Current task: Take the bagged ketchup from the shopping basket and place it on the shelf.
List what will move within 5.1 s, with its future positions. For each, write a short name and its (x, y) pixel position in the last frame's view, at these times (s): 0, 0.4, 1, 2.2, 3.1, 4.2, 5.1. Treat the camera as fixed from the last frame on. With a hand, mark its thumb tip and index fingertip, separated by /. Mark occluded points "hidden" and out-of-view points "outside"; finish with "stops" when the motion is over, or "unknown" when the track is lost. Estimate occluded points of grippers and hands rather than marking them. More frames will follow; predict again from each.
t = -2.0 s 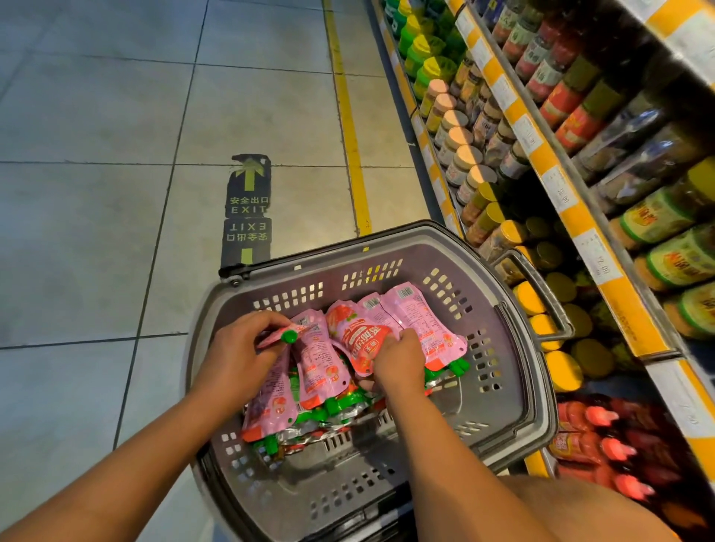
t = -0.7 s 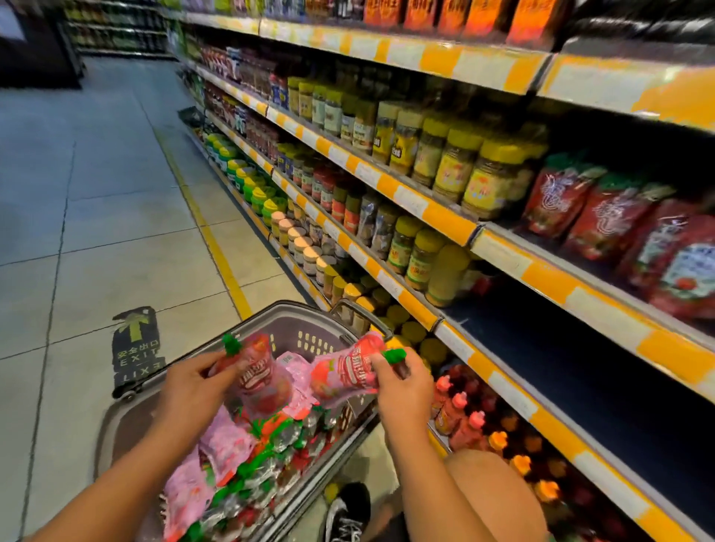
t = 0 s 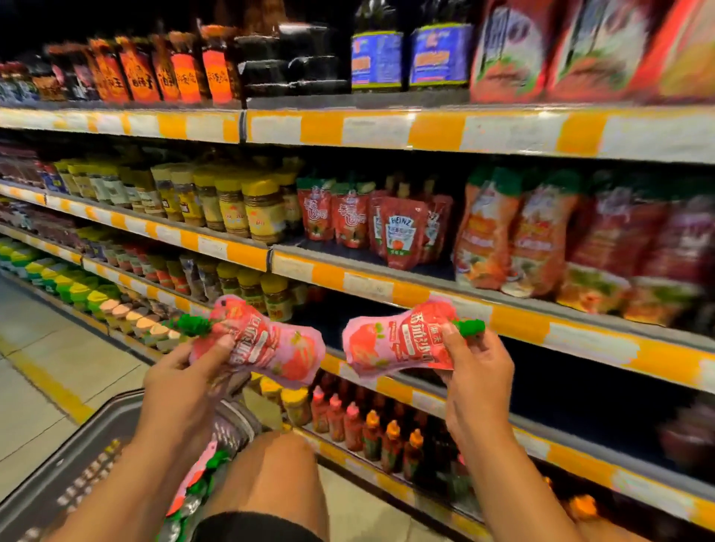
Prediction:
pink ketchup pouch with green cap: (263, 341) (384, 375) (496, 364) (540, 377) (536, 375) (557, 373) (573, 376)
pink ketchup pouch with green cap: (400, 340) (515, 396) (624, 419) (584, 385) (593, 386) (599, 380) (620, 387)
left hand: (229, 341)/(234, 337) (356, 365)/(356, 362) (472, 350)/(472, 346) (535, 385)/(538, 374) (533, 399)/(527, 375) (548, 387)/(545, 364) (558, 399)/(548, 364)
right hand: (445, 327)/(447, 326) (572, 390)/(573, 396) (691, 419)/(685, 430) (600, 377)/(600, 371) (607, 395)/(614, 390) (604, 388)/(619, 382) (587, 413)/(581, 411)

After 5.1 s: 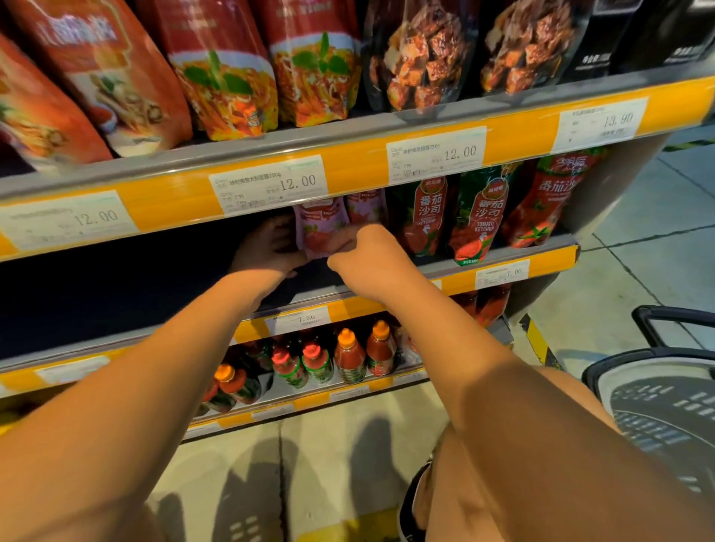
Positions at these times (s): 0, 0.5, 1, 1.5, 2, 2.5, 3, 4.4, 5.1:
left hand: (317, 257)/(298, 223) (108, 377)/(115, 347) outside outside outside outside outside outside unknown
right hand: (336, 260)/(331, 261) (168, 337)/(154, 317) outside outside outside outside outside outside outside

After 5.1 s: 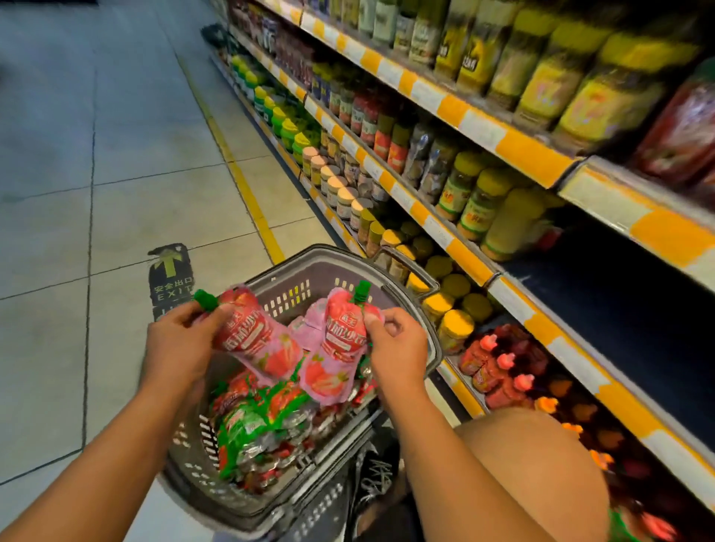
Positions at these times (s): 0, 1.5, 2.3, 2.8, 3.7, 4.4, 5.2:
pink ketchup pouch with green cap: (256, 334) outside outside outside outside outside outside
pink ketchup pouch with green cap: (338, 346) outside outside outside outside outside outside
left hand: (229, 305)/(223, 301) outside outside outside outside outside outside
right hand: (370, 315)/(369, 329) outside outside outside outside outside outside

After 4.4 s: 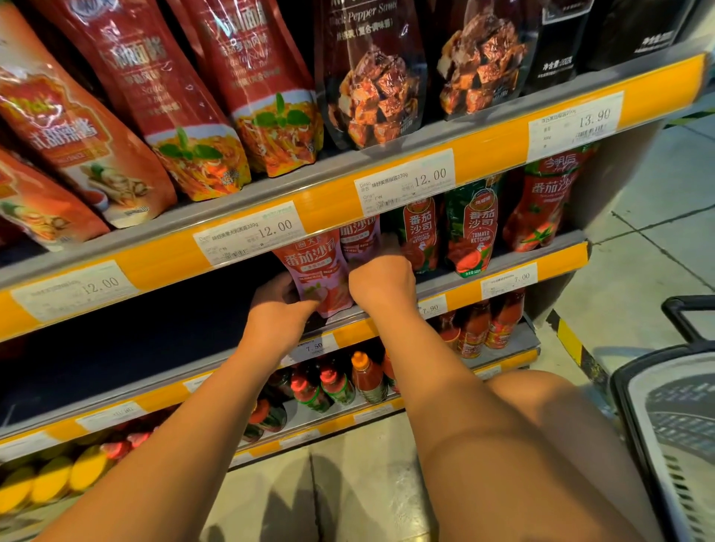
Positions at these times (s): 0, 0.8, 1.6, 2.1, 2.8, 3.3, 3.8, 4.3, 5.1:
left hand: (322, 298)/(320, 275) (324, 274)/(318, 256) (233, 356)/(239, 344) outside outside outside outside outside outside
right hand: (358, 271)/(376, 244) (349, 279)/(374, 236) (285, 311)/(282, 312) (105, 447)/(90, 455) outside outside outside outside outside

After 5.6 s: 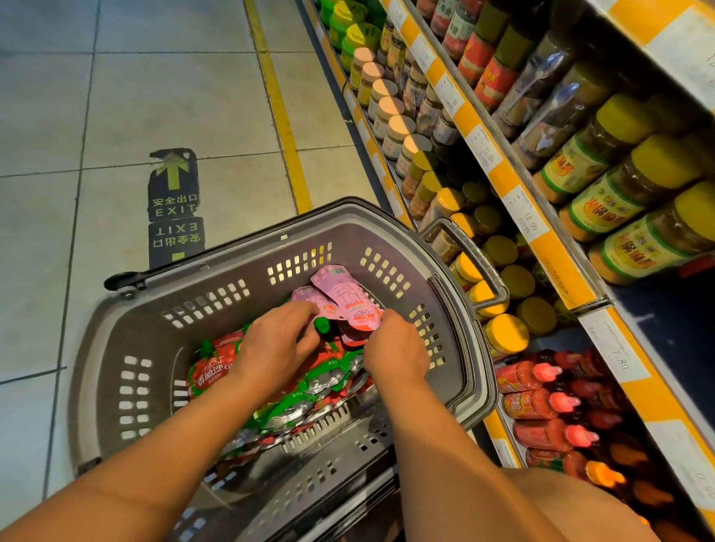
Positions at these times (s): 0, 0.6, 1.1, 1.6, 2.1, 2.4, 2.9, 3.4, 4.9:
pink ketchup pouch with green cap: (314, 303) (299, 315) (301, 313) (495, 389) outside outside outside outside outside
pink ketchup pouch with green cap: (346, 297) (353, 305) (429, 352) (670, 520) hidden hidden hidden hidden hidden
left hand: (315, 325)/(315, 314) (281, 305)/(291, 293) (290, 299)/(291, 291) (503, 328)/(532, 348) outside outside outside outside outside
right hand: (383, 342)/(379, 327) (380, 304)/(387, 317) (457, 315)/(461, 368) outside/(688, 515) unknown

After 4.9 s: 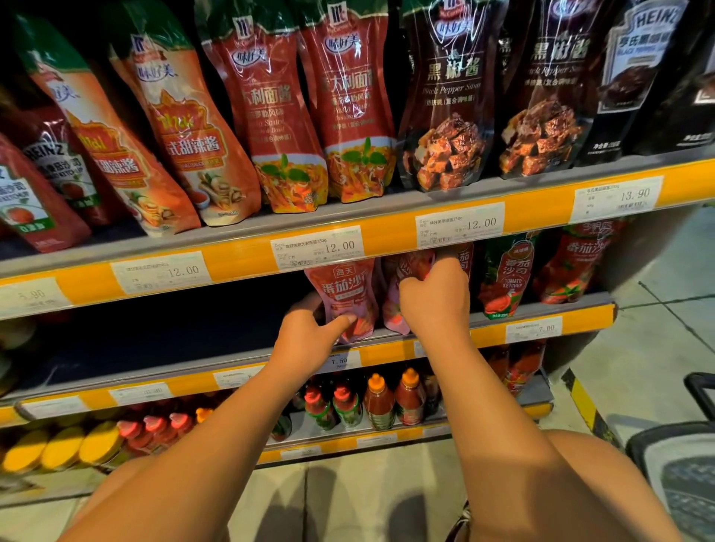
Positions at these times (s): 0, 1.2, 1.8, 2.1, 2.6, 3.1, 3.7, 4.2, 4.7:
pink ketchup pouch with green cap: (345, 296) (341, 296) (347, 291) (347, 291) (348, 288) (348, 282) (351, 282) (351, 282) hidden
pink ketchup pouch with green cap: (402, 288) (399, 282) (401, 279) (399, 279) (399, 276) (397, 272) (396, 274) (396, 274) hidden
left hand: (354, 312)/(344, 299) (349, 330)/(338, 309) (353, 321)/(336, 298) (352, 322)/(343, 295) (351, 318)/(344, 291) (351, 306)/(341, 283) (252, 351)/(254, 329) outside outside
right hand: (416, 282)/(428, 283) (406, 304)/(412, 305) (413, 312)/(418, 310) (412, 309)/(414, 312) (403, 312)/(401, 308) (399, 311)/(400, 293) (285, 336)/(289, 313) (33, 490)/(27, 452) outside

